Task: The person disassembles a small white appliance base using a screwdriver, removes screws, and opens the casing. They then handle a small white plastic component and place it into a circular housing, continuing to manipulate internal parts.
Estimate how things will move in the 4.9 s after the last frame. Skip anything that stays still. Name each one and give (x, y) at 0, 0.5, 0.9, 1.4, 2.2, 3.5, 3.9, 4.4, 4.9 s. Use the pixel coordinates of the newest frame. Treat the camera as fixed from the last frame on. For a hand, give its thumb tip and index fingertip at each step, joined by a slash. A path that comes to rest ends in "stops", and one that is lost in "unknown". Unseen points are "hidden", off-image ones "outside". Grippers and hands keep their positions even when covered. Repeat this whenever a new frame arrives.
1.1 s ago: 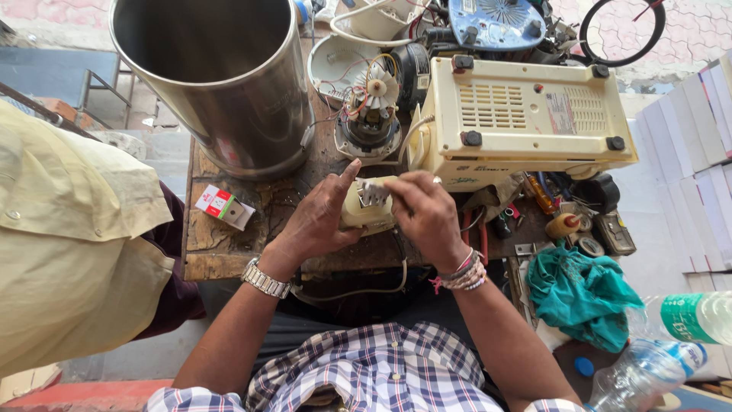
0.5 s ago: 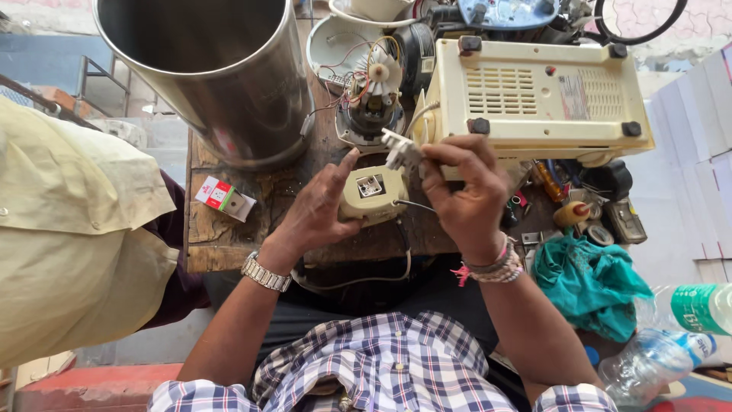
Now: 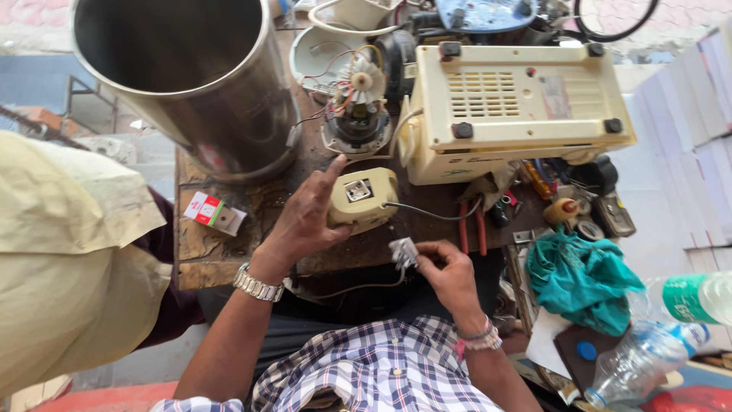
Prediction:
cream round extension reel housing: (363, 200) (365, 205) (363, 206) (353, 215) stops
small white pronged plastic insert: (404, 252) (412, 228) hidden hidden (415, 229) stops
white square socket block with metal contacts: (358, 190) (360, 198) (357, 202) (367, 205) (372, 203) (374, 205) (373, 201) (373, 206) (383, 206)
left hand: (350, 229)/(340, 157) (354, 233)/(340, 165) (364, 239)/(335, 170) (351, 205)/(375, 186) (366, 197)/(378, 187) (364, 193)/(365, 169) stops
right hand: (418, 258)/(417, 249) (421, 247)/(422, 237) (384, 228)/(394, 203) (392, 218)/(397, 208) (396, 218)/(402, 212) (378, 222)/(389, 210) (374, 213)/(382, 208) (371, 223)/(380, 217) (371, 215)/(398, 188)

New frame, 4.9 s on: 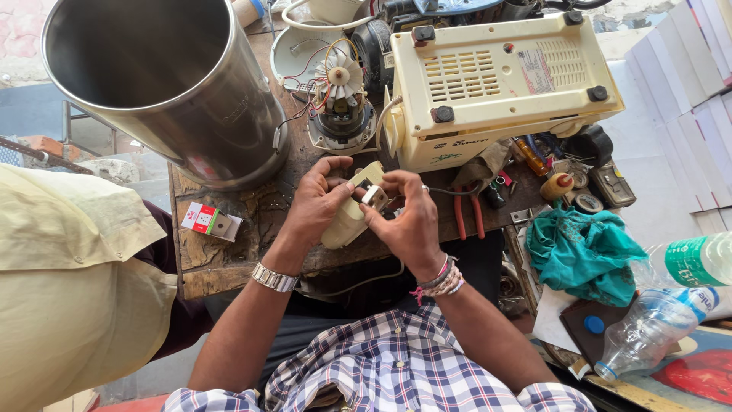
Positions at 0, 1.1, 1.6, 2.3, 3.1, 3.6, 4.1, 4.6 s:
cream round extension reel housing: (349, 211) (347, 208) (345, 208) (335, 203) (343, 206) (343, 206) (346, 206) (348, 198)
small white pronged plastic insert: (410, 218) (410, 218) (407, 216) (431, 238) (432, 213) stops
white square socket block with metal contacts: (374, 198) (350, 197) (345, 200) (323, 187) (337, 196) (347, 196) (337, 200) (329, 198)
left hand: (352, 184)/(352, 160) (337, 186)/(343, 168) (332, 187)/(335, 166) (313, 176)/(317, 158) (326, 186)/(331, 168) (332, 187)/(342, 173) (328, 188)/(341, 182) (340, 207)/(335, 178)
right hand: (363, 208)/(387, 178) (424, 245)/(436, 223) (401, 226)/(417, 211) (434, 248)/(445, 235) (427, 222)/(441, 206) (363, 218)/(374, 182) (335, 217)/(349, 195) (342, 239)/(345, 198)

